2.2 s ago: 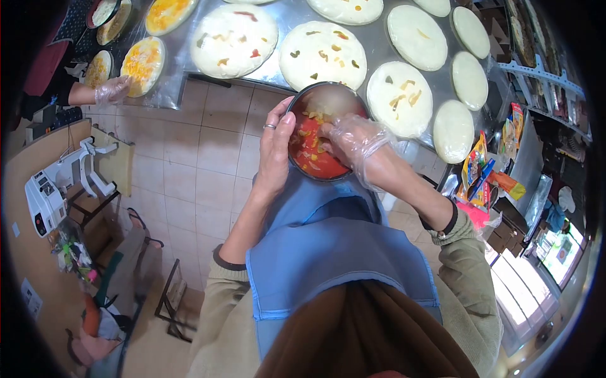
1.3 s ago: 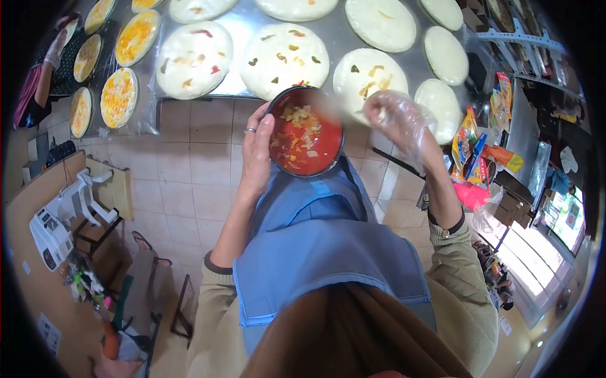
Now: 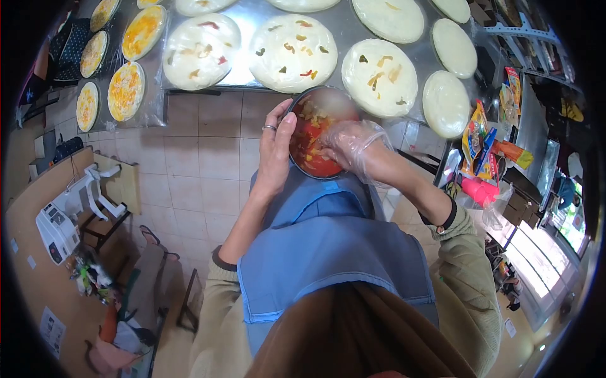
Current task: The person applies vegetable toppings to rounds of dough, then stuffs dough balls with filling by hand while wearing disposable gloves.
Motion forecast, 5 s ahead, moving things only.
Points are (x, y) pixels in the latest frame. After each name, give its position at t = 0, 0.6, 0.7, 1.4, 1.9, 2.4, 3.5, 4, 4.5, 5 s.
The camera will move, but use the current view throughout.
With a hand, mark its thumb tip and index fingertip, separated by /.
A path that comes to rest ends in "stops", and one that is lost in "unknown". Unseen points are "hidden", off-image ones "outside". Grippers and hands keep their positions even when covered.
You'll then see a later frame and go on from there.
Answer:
red bowl with black rim: (324, 132) (327, 132) (329, 133) (342, 123) (348, 116) hidden (342, 123) (345, 123) (368, 126) (488, 128)
left hand: (289, 113)/(291, 101) (290, 112)/(296, 100) (292, 113)/(297, 101) (306, 101)/(305, 94) (309, 96)/(308, 94) unknown
right hand: (334, 149)/(329, 143) (333, 151)/(322, 135) (333, 152)/(320, 137) (342, 136)/(344, 130) (416, 87)/(418, 86) (421, 72)/(419, 66) (365, 112)/(363, 108) (415, 62)/(414, 60) (405, 62)/(408, 64) (495, 134)/(485, 123)

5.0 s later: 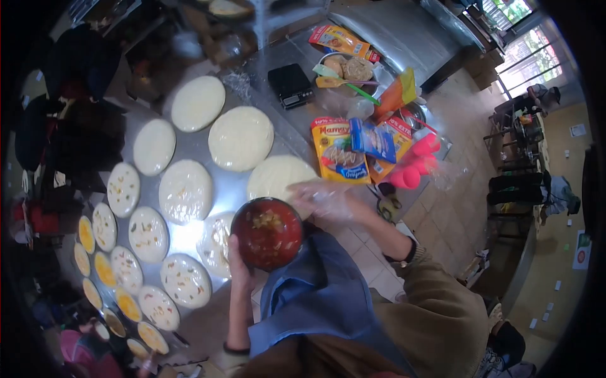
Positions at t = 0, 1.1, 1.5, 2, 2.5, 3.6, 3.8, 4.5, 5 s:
red bowl with black rim: (267, 233) (311, 108) (319, 105) stops
small clear plastic bag of sliced peppers: hidden (349, 87) (349, 87) (352, 88) (354, 91) (314, 102) (307, 106) (297, 112) (294, 116)
pair of green and orange spatulas: (337, 80) (337, 80) (335, 79) (341, 51) (333, 59) (329, 80) stops
left hand: (230, 237)/(242, 227) (298, 115)/(288, 112) (305, 109)/(289, 105) (348, 91)/(345, 84) (345, 88)/(345, 87) (304, 107)/(304, 102) (297, 112)/(297, 108) (289, 117)/(288, 113) (285, 122)/(285, 117)
right hand: (295, 203)/(292, 192) (356, 88)/(356, 79) (355, 88)/(354, 83) (357, 66)/(357, 66) (352, 71)/(354, 70) (346, 72)/(334, 64) (345, 74)/(334, 68) (360, 82)/(354, 79) (366, 86)/(362, 83)

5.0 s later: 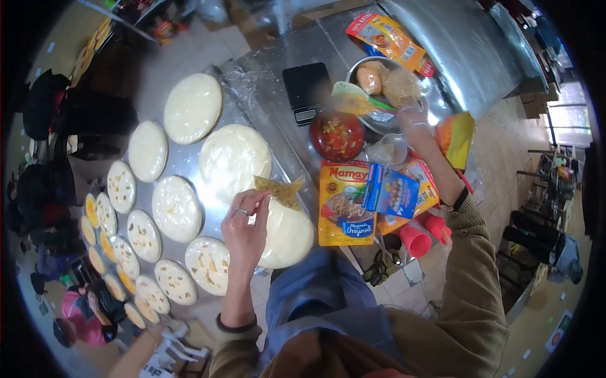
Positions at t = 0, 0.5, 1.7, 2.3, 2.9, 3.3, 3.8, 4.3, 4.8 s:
small clear plastic bag of sliced peppers: (279, 191) (242, 218) (232, 368) (203, 371) (205, 367) stops
left hand: (265, 199)/(267, 191) (233, 226)/(230, 220) (221, 353)/(235, 354) (192, 366)/(188, 354) (194, 360)/(191, 349) (197, 360)/(194, 349) stops
right hand: (404, 118)/(401, 111) (372, 133)/(375, 120) (242, 376)/(230, 377) (213, 377)/(204, 376) (209, 376)/(207, 372) (208, 373)/(209, 368) (211, 376)/(206, 377) outside/(203, 377) (208, 375)/(204, 369)

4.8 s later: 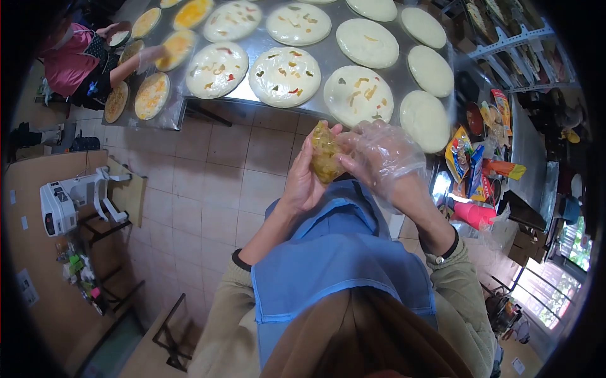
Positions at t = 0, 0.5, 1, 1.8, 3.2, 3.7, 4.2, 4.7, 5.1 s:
small clear plastic bag of sliced peppers: (326, 153) (331, 159) (338, 167) (385, 155) (403, 133) (417, 128) (434, 127) stops
left hand: (305, 137)/(327, 124) (309, 141)/(332, 129) (320, 149)/(343, 137) (366, 133)/(390, 127) (391, 116)/(399, 110) (404, 110)/(414, 104) (428, 110)/(437, 109) (422, 113)/(435, 113) (424, 109)/(439, 107)
right hand: (345, 155)/(347, 141) (374, 176)/(363, 158) (360, 187)/(353, 172) (411, 156)/(407, 147) (445, 118)/(444, 118) (462, 116)/(456, 116) (452, 132)/(449, 120) (453, 126)/(446, 121) (464, 118)/(454, 121)

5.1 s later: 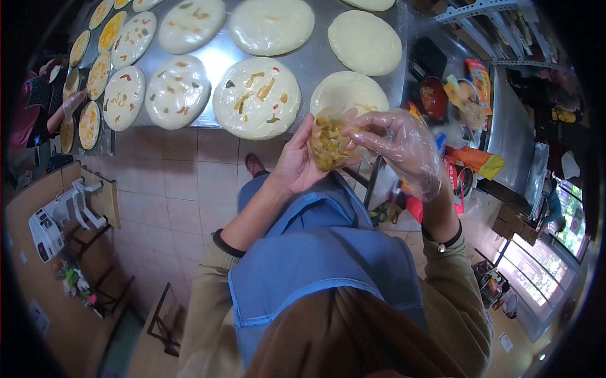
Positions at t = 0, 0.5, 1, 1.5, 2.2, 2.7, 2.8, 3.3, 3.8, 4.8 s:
small clear plastic bag of sliced peppers: (330, 141) (330, 140) (332, 142) (314, 149) (308, 149) (304, 149) (306, 149) (316, 146) (312, 139) (311, 119)
left hand: (307, 116)/(340, 106) (307, 113)/(344, 109) (309, 116)/(341, 107) (293, 127)/(321, 115) unknown
right hand: (358, 135)/(347, 136) (361, 125)/(346, 126) (361, 139)/(351, 129) (383, 98)/(378, 98) (348, 100)/(342, 94) (353, 100)/(355, 94) (361, 115)/(356, 109) (332, 146)/(331, 131) (328, 128)/(324, 124) (333, 120)/(335, 110)

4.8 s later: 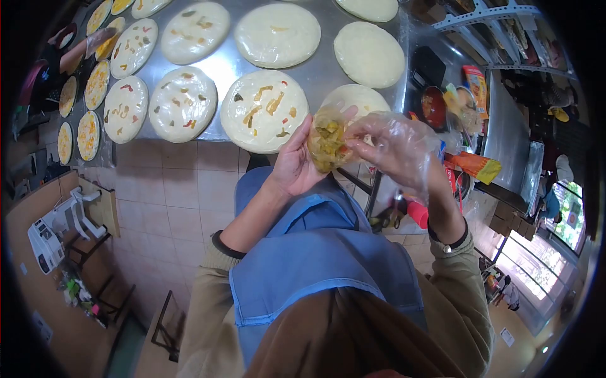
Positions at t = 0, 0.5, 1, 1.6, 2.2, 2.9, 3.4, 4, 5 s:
small clear plastic bag of sliced peppers: (329, 140) (340, 130) (273, 101) (243, 62) (271, 59) (398, 82) (433, 104) (436, 108) (426, 103)
left hand: (308, 115)/(342, 103) (318, 108)/(350, 97) (251, 83)/(279, 71) (220, 47)/(249, 37) (258, 42)/(287, 37) (386, 61)/(409, 65) (424, 83)/(444, 90) (432, 87)/(447, 95) (421, 81)/(436, 87)
right hand: (354, 146)/(354, 133) (368, 121)/(363, 123) (311, 32)/(311, 38) (283, 5)/(287, 5) (282, 50)/(279, 36) (421, 74)/(416, 64) (461, 96)/(451, 91) (460, 101)/(453, 101) (463, 101)/(461, 100)

